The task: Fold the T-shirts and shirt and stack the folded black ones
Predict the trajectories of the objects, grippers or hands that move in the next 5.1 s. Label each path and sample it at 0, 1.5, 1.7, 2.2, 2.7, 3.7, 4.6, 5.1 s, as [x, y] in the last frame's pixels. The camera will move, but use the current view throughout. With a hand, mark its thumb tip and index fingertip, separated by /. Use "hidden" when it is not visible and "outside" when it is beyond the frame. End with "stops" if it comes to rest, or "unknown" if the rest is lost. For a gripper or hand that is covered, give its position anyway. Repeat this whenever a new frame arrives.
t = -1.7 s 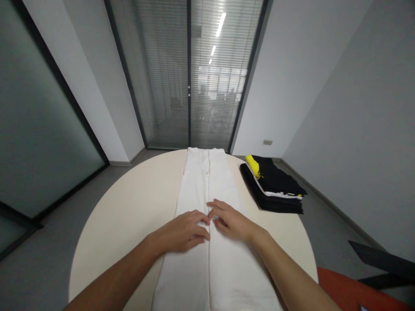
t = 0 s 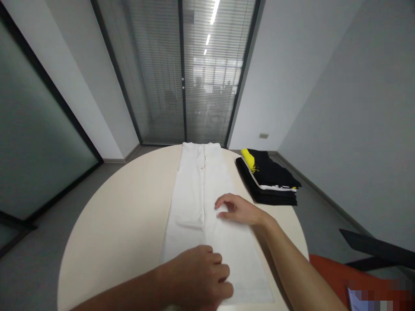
white shirt: [206, 219] [208, 220] [207, 219] [206, 217] [205, 215] [204, 212] [200, 220] [200, 205]
left hand: [221, 298]/[216, 290] [264, 290]/[253, 288] [268, 289]/[259, 295] [202, 233]/[193, 235] [197, 299]/[203, 268] [166, 282]/[174, 284] [165, 275]/[172, 265] [175, 191]/[178, 193]
right hand: [219, 217]/[217, 210] [223, 210]/[221, 208] [224, 210]/[221, 207] [204, 199]/[206, 201] [202, 186]/[205, 186] [210, 296]/[203, 273] [207, 274]/[206, 276] [207, 193]/[200, 199]

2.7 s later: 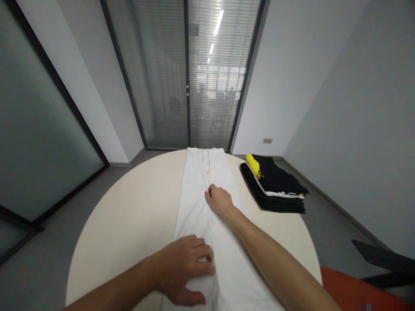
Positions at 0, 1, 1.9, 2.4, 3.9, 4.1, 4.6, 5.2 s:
white shirt: [210, 221] [211, 219] [207, 227] [207, 211] [206, 199] [206, 199] [201, 229] [199, 230]
left hand: [205, 309]/[210, 277] [173, 290]/[181, 292] [173, 282]/[179, 272] [182, 196]/[185, 199] [178, 199]/[181, 190] [176, 198]/[180, 191] [176, 211]/[177, 206] [167, 226]/[169, 222]
right hand: [208, 192]/[210, 191] [218, 307]/[210, 282] [215, 283]/[213, 285] [214, 199]/[206, 205] [211, 229]/[210, 218] [201, 240]/[199, 235] outside [218, 228]/[219, 225]

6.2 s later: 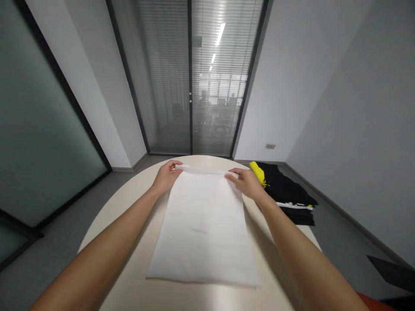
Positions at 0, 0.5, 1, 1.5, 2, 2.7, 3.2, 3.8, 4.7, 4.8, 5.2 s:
white shirt: [204, 226] [205, 220] [204, 218] [204, 218] [203, 218] [202, 254] stops
left hand: [183, 169]/[181, 165] [182, 187]/[185, 177] [181, 187]/[184, 179] [178, 189]/[177, 186] [176, 196]/[175, 191] [181, 198]/[182, 188] [187, 206]/[189, 196] [177, 202]/[181, 199] [187, 209]/[189, 199] [189, 205]/[189, 201] [187, 205]/[197, 202]
right hand: [226, 175]/[226, 176] [230, 185]/[231, 177] [229, 183]/[230, 172] [225, 189]/[228, 184] [191, 271]/[190, 253] [187, 273]/[180, 247] [208, 215]/[206, 203] [225, 200]/[224, 189] [226, 210]/[219, 203] [226, 209]/[218, 201] [229, 209]/[217, 201]

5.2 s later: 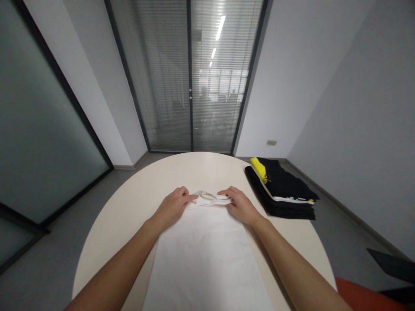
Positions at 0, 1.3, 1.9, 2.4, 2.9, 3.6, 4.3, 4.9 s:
left hand: [190, 200]/[199, 197] [189, 202]/[194, 203] [188, 202]/[195, 204] [188, 204]/[189, 193] [186, 198]/[192, 195] [186, 196]/[193, 191] [185, 211]/[190, 188] [175, 193]/[173, 187]
right hand: [231, 204]/[218, 196] [210, 200]/[201, 197] [207, 200]/[202, 198] [204, 206]/[204, 194] [203, 207]/[203, 201] [208, 204]/[197, 195] [212, 202]/[206, 185] [221, 193]/[225, 190]

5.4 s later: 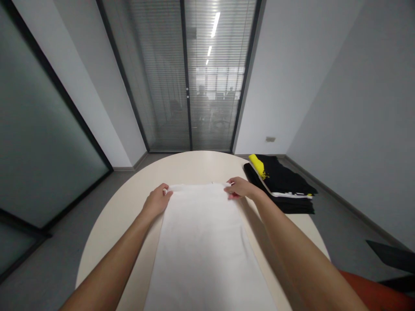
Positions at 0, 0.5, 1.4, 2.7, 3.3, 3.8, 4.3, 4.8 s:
white shirt: [204, 244] [205, 239] [206, 212] [207, 231] [205, 232] [203, 232] [215, 222] [217, 222]
left hand: [171, 192]/[170, 191] [172, 183]/[170, 182] [172, 182]/[173, 178] [174, 213]/[175, 209] [199, 246]/[202, 206] [193, 215]/[195, 204] [203, 230]/[204, 212] [209, 250]/[216, 219]
right hand: [223, 190]/[226, 187] [225, 182]/[226, 178] [237, 176]/[235, 176] [244, 231]/[236, 221] [213, 254]/[206, 208] [225, 262]/[209, 232] [231, 202]/[226, 191] [222, 204]/[221, 193]

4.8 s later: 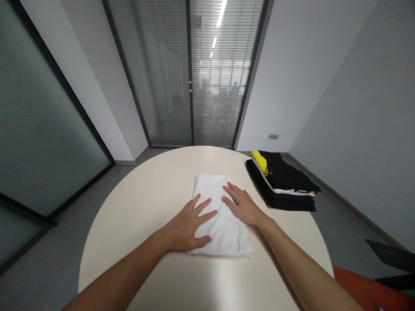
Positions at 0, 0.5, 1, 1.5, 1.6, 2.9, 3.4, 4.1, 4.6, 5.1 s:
white shirt: [217, 216] [217, 216] [217, 216] [217, 216] [217, 216] [224, 218] [238, 194] [286, 156] [283, 164] [281, 170]
left hand: [209, 242]/[217, 213] [209, 239]/[217, 214] [208, 239]/[217, 214] [208, 240]/[216, 213] [208, 241]/[216, 212] [202, 217]/[204, 210] [196, 210]/[197, 198] stops
right hand: [223, 198]/[223, 188] [227, 185]/[229, 175] [230, 177]/[229, 179] [226, 185]/[223, 179] [222, 190]/[218, 181] [230, 193]/[236, 197] [240, 165]/[243, 163] [283, 127]/[288, 124] unknown

